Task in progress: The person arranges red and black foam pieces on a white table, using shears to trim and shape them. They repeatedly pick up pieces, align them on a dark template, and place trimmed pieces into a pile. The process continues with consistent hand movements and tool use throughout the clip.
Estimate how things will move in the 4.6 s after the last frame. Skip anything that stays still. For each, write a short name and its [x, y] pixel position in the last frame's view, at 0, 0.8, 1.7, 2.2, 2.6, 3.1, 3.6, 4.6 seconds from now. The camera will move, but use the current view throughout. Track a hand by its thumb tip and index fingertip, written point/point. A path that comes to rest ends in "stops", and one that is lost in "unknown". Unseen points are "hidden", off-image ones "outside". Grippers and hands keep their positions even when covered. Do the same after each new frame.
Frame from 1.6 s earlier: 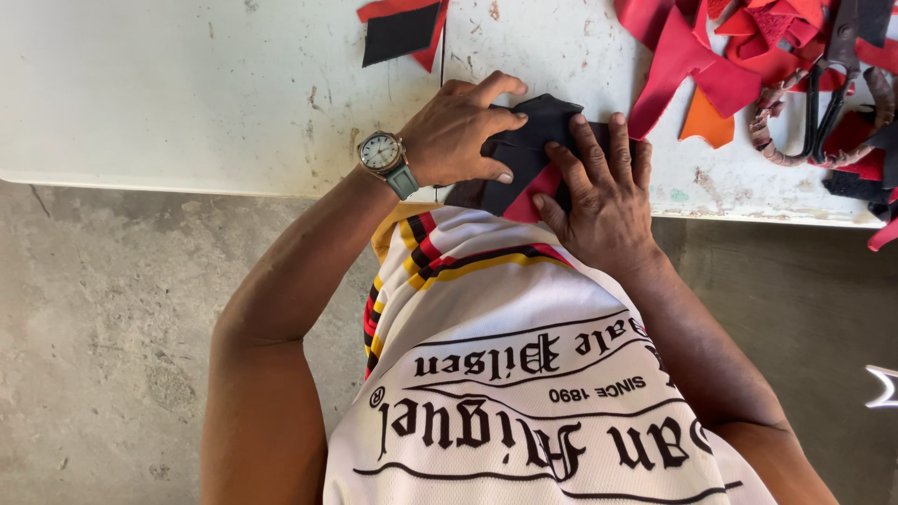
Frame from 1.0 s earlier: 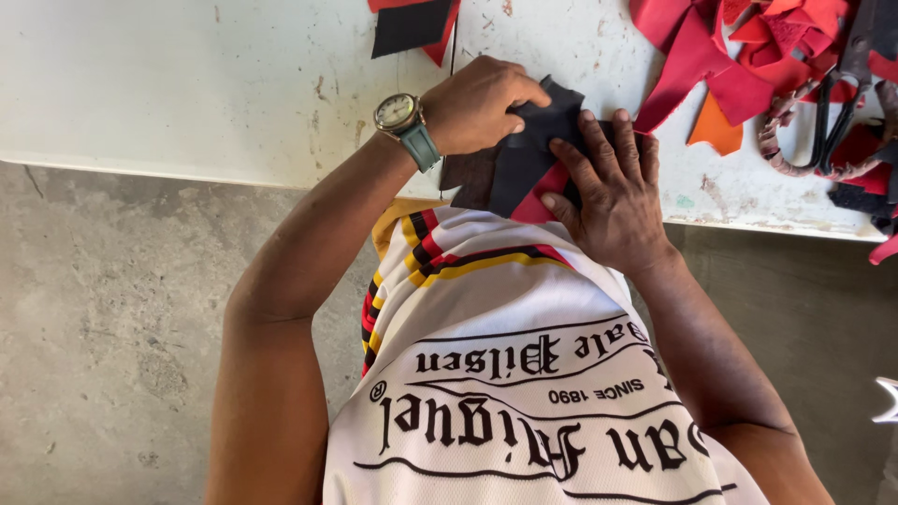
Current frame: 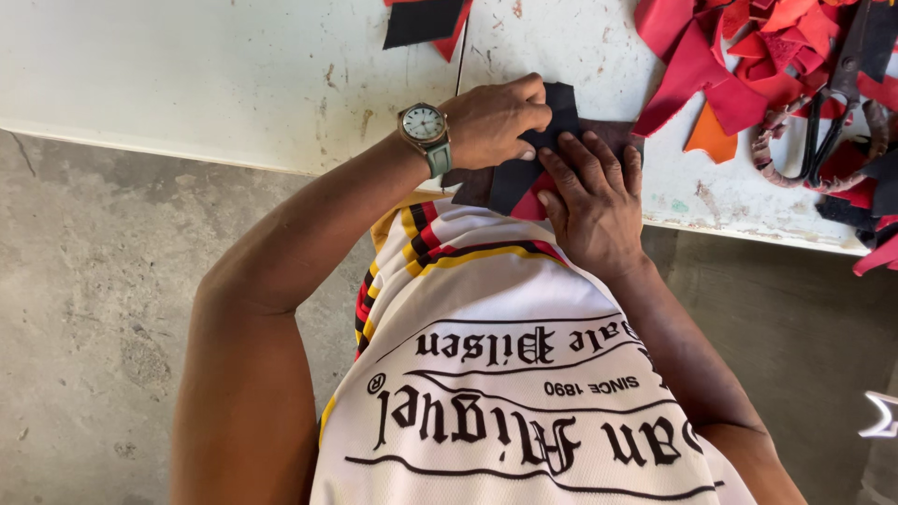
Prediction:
black foam piece: [556, 112] [553, 121] [564, 128] [547, 126] [543, 118] [541, 117] [549, 117] [484, 84]
dark brown template: [547, 168] [580, 177] [581, 167] [574, 172] [556, 159] [555, 161] [568, 166] [567, 152]
left hand: [529, 155]/[530, 132] [522, 159]/[548, 145] [529, 143]/[547, 111] [524, 143]/[537, 109] [529, 125]/[544, 107] [535, 106]/[552, 99] [540, 108]/[548, 90] [478, 101]/[466, 90]
right hand: [542, 196]/[551, 153] [554, 221]/[600, 187] [557, 210]/[596, 175] [555, 215]/[593, 151] [556, 216]/[570, 140] [560, 217]/[573, 143] [561, 219]/[576, 150] outside

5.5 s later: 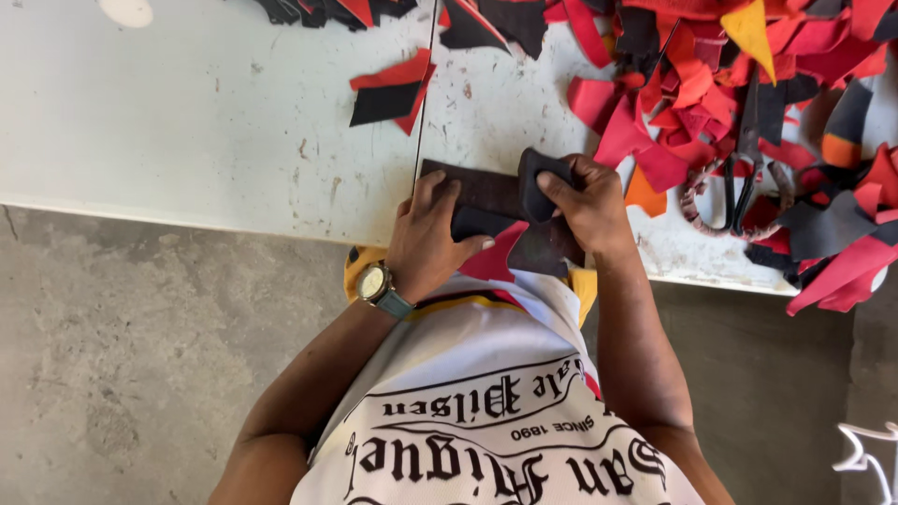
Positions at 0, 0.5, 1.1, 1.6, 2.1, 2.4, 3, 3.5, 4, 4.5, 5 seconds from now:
black foam piece: [539, 182] [532, 191] [504, 179] [489, 180] [480, 180] [484, 211] [456, 182] [463, 195] [435, 180] [403, 188] [381, 74]
red and black foam piece: [488, 241] [510, 234] [492, 229] [483, 216] [475, 218] [444, 208] [414, 170] [431, 225] [434, 219] [421, 216] [364, 103]
left hand: [483, 242]/[456, 189] [503, 222]/[488, 206] [492, 208]/[476, 194] [483, 190]/[473, 180] [472, 192]/[465, 182] [429, 191]/[424, 183] [394, 161]/[394, 157] [409, 202]/[406, 192] [427, 196]/[422, 185] [417, 192]/[419, 181] [375, 77]/[366, 61]
right hand: [540, 179]/[545, 185] [540, 178]/[535, 173] [512, 188]/[498, 175] [508, 191]/[491, 175] [503, 186]/[500, 178] [493, 199]/[484, 168] [476, 200]/[468, 169] [470, 217]/[458, 182] [480, 207]/[457, 183] [451, 202]/[440, 191] [405, 157]/[409, 110]

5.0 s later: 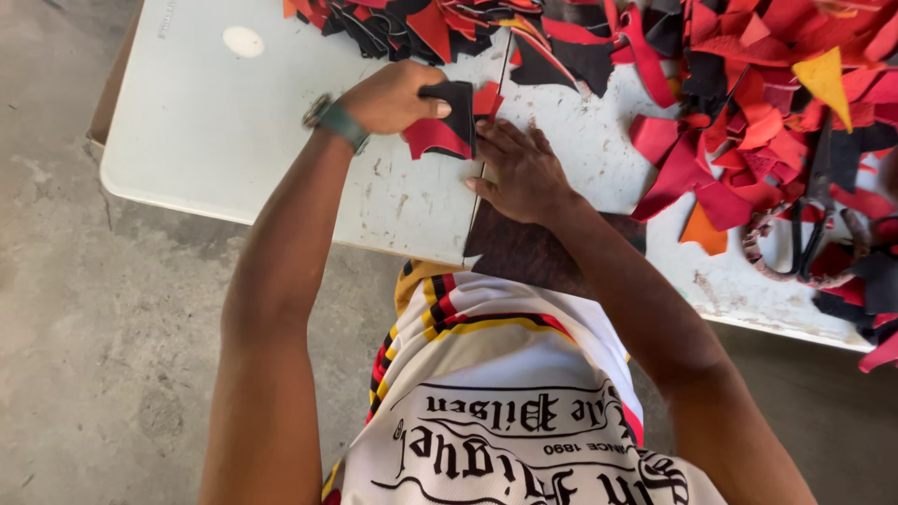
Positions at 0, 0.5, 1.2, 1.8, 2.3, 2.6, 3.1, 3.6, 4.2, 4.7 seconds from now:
red and black foam piece: [435, 132] [440, 121] [442, 128] [451, 132] [458, 136] [444, 120] stops
dark brown template: [540, 247] [540, 247] [540, 247] [540, 247] [540, 247] [540, 247] [540, 247] [582, 226] [609, 222] [609, 222]
black foam piece with red strip: [578, 59] [578, 59] [578, 59] [578, 59] [578, 59] [578, 59] [583, 51] [597, 4] [613, 114] [626, 97]
left hand: [446, 109]/[439, 94] [457, 112]/[465, 80] [461, 116]/[469, 86] [467, 121]/[461, 77] [461, 118]/[440, 59] [456, 106]/[435, 54] [446, 81]/[426, 40] [564, 240]/[565, 201] [549, 235]/[550, 207] [621, 117]/[622, 97]
right hand: [466, 182]/[473, 140] [467, 183]/[473, 143] [471, 141]/[476, 115] [462, 134]/[468, 84] [480, 146]/[486, 94] [509, 154]/[517, 106] [584, 97]/[609, 39] [628, 42]/[636, 29] [663, 95]/[652, 80] [689, 111]/[695, 85]

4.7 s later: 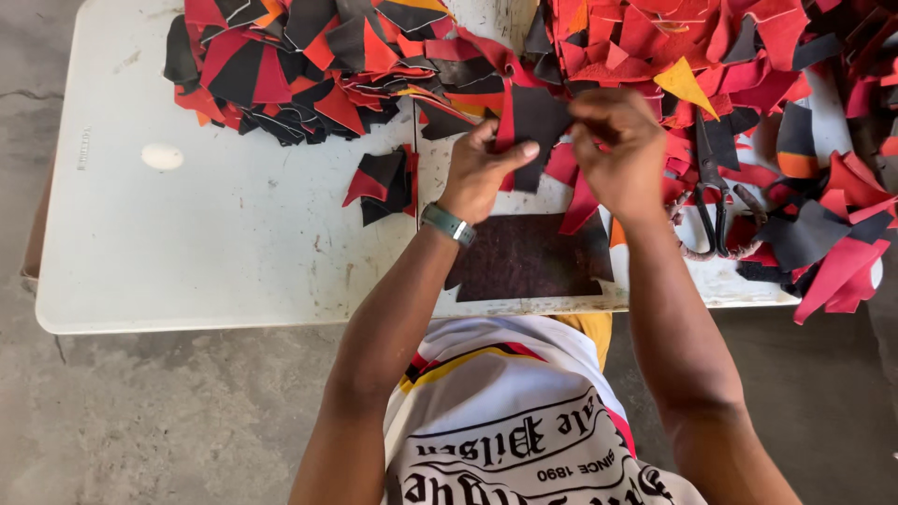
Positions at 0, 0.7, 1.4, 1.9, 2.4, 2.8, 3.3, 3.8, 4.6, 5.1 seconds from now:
black foam piece with red strip: [528, 132] [491, 248] [504, 253] [506, 279] [508, 194] [495, 207] [505, 219] [508, 219] [529, 195] [525, 199]
shears with wrapped handles: [710, 182] [737, 185] [676, 254] [573, 231] [608, 189] [563, 229] [656, 248] [636, 245] [598, 252] [588, 260]
left hand: [530, 148]/[527, 131] [485, 250]/[480, 238] [499, 251]/[497, 236] [501, 279]/[494, 269] [502, 187]/[497, 180] [488, 204]/[483, 193] [496, 217]/[492, 203] [499, 218]/[494, 201] [514, 195]/[531, 175] [514, 201]/[548, 177]
right hand: [582, 133]/[580, 111] [729, 214]/[725, 220] [642, 277]/[656, 288] [576, 244]/[591, 223] [599, 205]/[609, 201] [552, 252]/[564, 244] [627, 271]/[625, 291] [600, 266]/[603, 281] [572, 270]/[575, 267] [560, 286]/[564, 275]

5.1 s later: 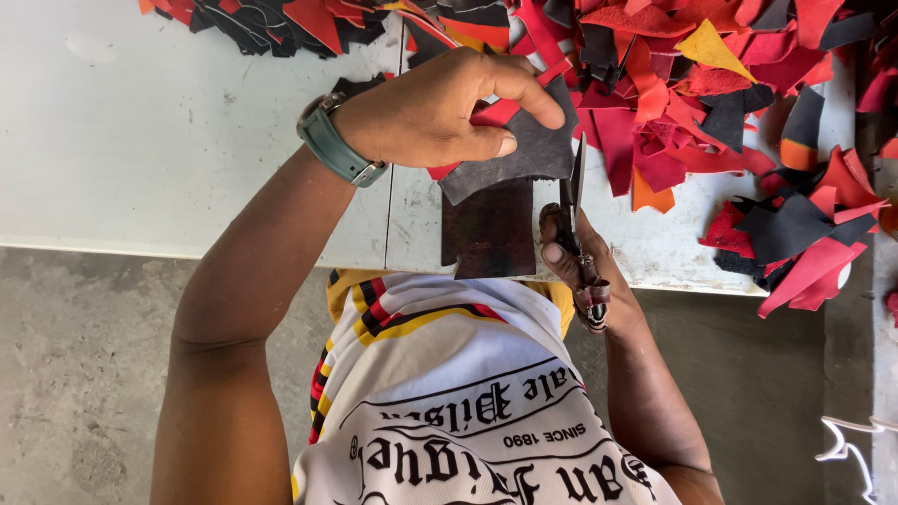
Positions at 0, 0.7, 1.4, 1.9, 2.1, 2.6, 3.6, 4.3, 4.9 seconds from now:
black foam piece with red strip: [522, 146] [526, 150] [546, 182] [568, 266] [566, 274] [480, 171] [460, 162] stops
shears with wrapped handles: [574, 224] [569, 221] [586, 230] [607, 297] [600, 305] [683, 190] [721, 201] stops
left hand: [507, 148]/[549, 124] [509, 152]/[553, 125] [533, 185]/[573, 165] [558, 270]/[592, 254] [559, 278]/[590, 265] [479, 175]/[482, 141] [457, 158]/[463, 142] [463, 159]/[471, 138] [463, 161]/[461, 129]
right hand: [541, 249]/[546, 237] [547, 242]/[548, 255] [557, 243]/[561, 257] [581, 300]/[582, 315] [575, 309]/[580, 331] [679, 211]/[728, 193] [700, 179]/[711, 168] [726, 82]/[719, 58] [695, 87]/[696, 80]

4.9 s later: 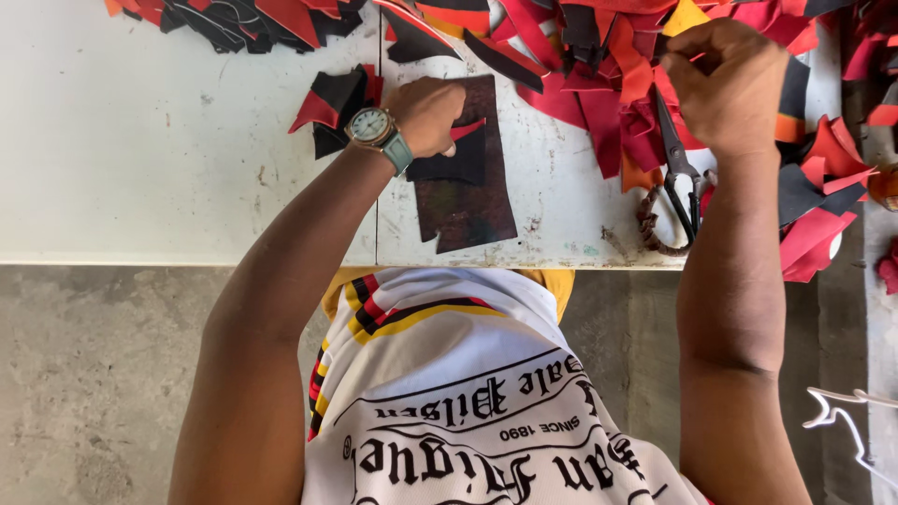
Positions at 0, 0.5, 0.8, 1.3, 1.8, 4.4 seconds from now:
right hand: [681, 62]/[682, 55] [572, 40]/[560, 31] [517, 47]/[493, 20] [771, 45]/[781, 44] [651, 153]/[690, 121] [703, 10]/[705, 14]

